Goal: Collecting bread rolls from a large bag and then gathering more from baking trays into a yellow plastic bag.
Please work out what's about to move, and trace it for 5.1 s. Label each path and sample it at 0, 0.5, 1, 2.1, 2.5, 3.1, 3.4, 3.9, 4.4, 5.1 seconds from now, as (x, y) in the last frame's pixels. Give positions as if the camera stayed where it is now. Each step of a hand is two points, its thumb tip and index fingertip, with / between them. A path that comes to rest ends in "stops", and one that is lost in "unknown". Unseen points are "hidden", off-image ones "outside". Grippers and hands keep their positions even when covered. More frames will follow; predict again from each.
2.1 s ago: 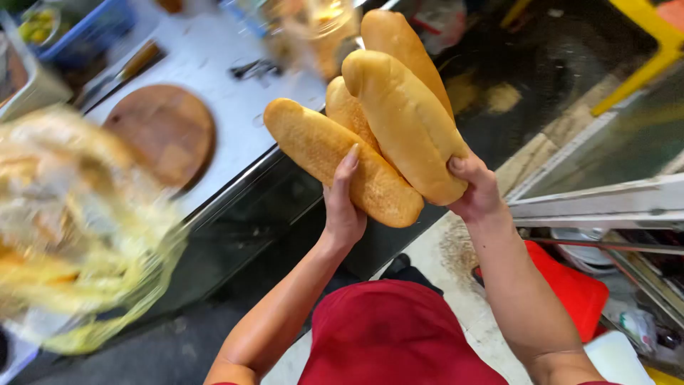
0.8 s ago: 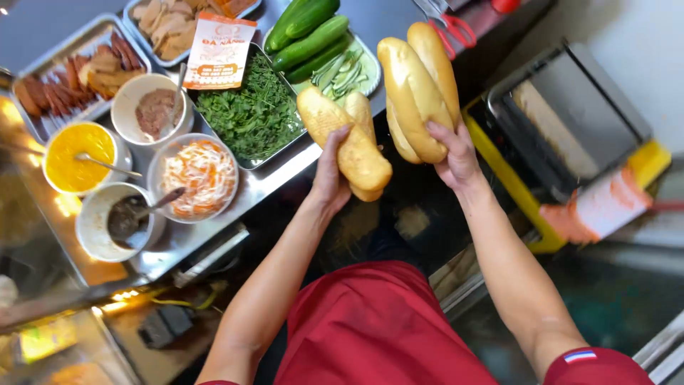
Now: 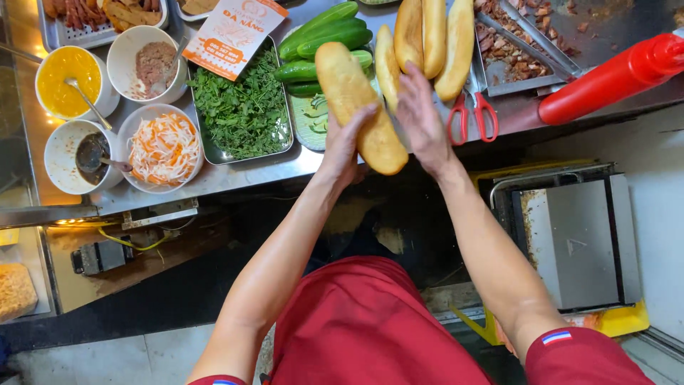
pair of bread rolls: (361, 105) (389, 70) hidden hidden hidden hidden hidden hidden hidden hidden
bunch of bread rolls: (433, 41) (417, 16) (377, 68) hidden hidden hidden hidden hidden hidden hidden
left hand: (368, 106)/(364, 92) (337, 120)/(319, 95) (170, 228)/(178, 210) outside outside outside outside outside outside outside
right hand: (403, 108)/(411, 65) (383, 47)/outside (288, 69)/(290, 30) outside outside outside outside outside outside outside

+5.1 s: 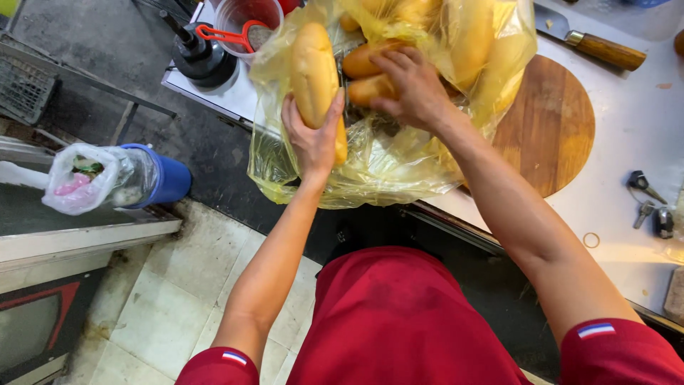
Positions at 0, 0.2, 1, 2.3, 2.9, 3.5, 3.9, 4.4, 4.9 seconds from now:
large bunch of bread rolls: (318, 86) (313, 96) (338, 65) (234, 41) (247, 60) (267, 62) (255, 49) (316, 51) (333, 30)
left hand: (342, 101)/(297, 92) (340, 109)/(294, 99) (345, 95)/(310, 84) (321, 93)/(296, 77) (330, 71)/(325, 67) (353, 56)/(341, 52) (354, 54)/(341, 47) (365, 64)/(329, 52) (360, 65)/(331, 52)
right hand: (375, 96)/(375, 54) (396, 105)/(400, 71) (373, 104)/(394, 58) (386, 57)/(385, 22) (402, 37)/(416, 29) (405, 24)/(410, 26) (388, 44)/(401, 29) (410, 31)/(435, 16) (413, 33)/(413, 28)

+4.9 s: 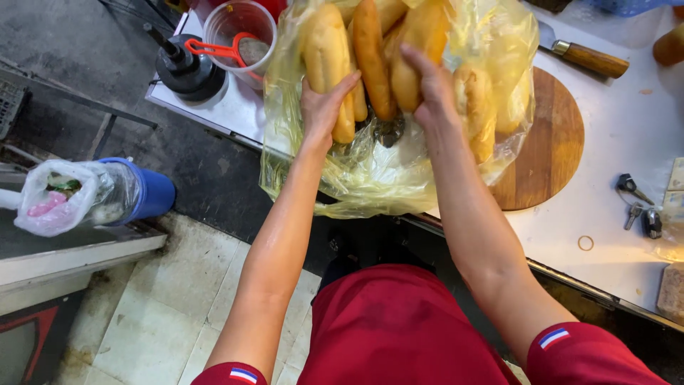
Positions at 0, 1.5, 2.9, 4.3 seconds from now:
large bunch of bread rolls: (374, 64) (383, 98) outside outside
left hand: (357, 77)/(325, 63) (363, 128)/(351, 110) outside outside
right hand: (409, 44)/(407, 38) (432, 67)/(406, 58) outside outside

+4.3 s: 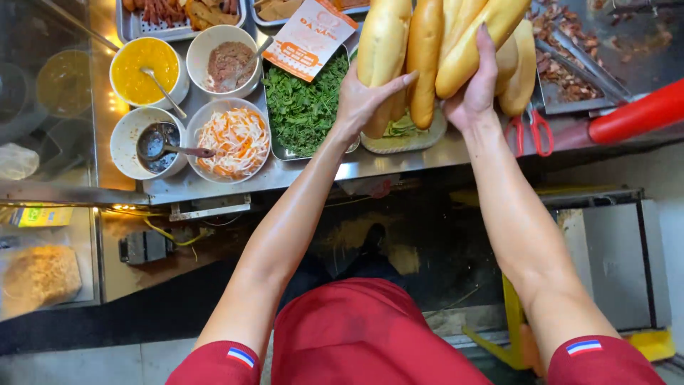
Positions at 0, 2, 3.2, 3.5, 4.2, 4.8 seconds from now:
left hand: (409, 82)/(384, 57) (314, 146)/(307, 130) outside outside outside outside

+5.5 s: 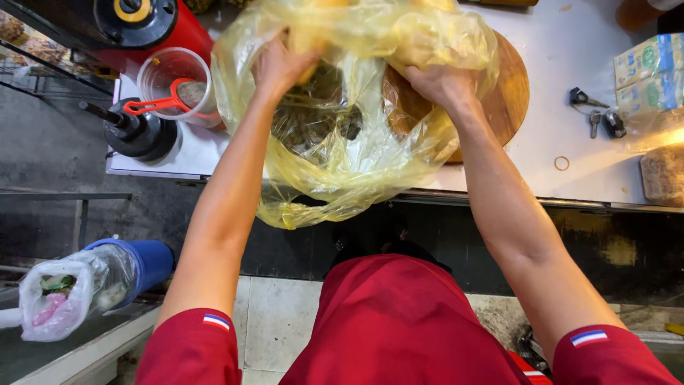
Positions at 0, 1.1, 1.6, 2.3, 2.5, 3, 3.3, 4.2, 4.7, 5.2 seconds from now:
pair of long bread rolls: (310, 37) (343, 165) outside outside outside outside outside outside hidden hidden
pair of bread rolls: (433, 43) (538, 144) outside outside outside outside outside outside hidden hidden
left hand: (322, 53)/(291, 28) (312, 228)/(327, 192) outside outside outside outside outside unknown
right hand: (407, 67)/(420, 28) (612, 213)/(538, 158) outside outside outside outside outside outside outside unknown

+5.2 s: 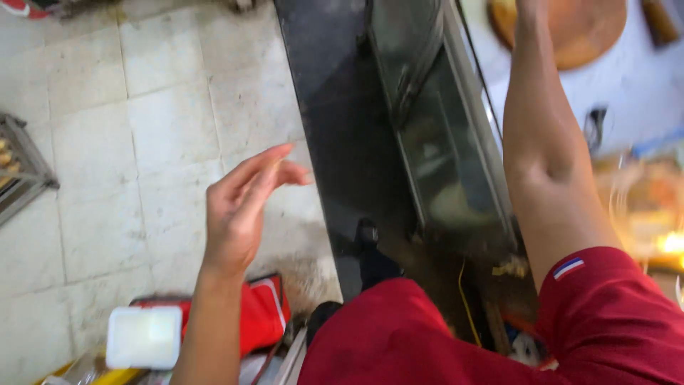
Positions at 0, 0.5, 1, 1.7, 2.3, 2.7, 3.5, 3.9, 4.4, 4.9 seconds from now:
left hand: (276, 181)/(294, 161) (182, 76)/(201, 68) (115, 82)/(140, 89) outside outside outside outside outside outside outside

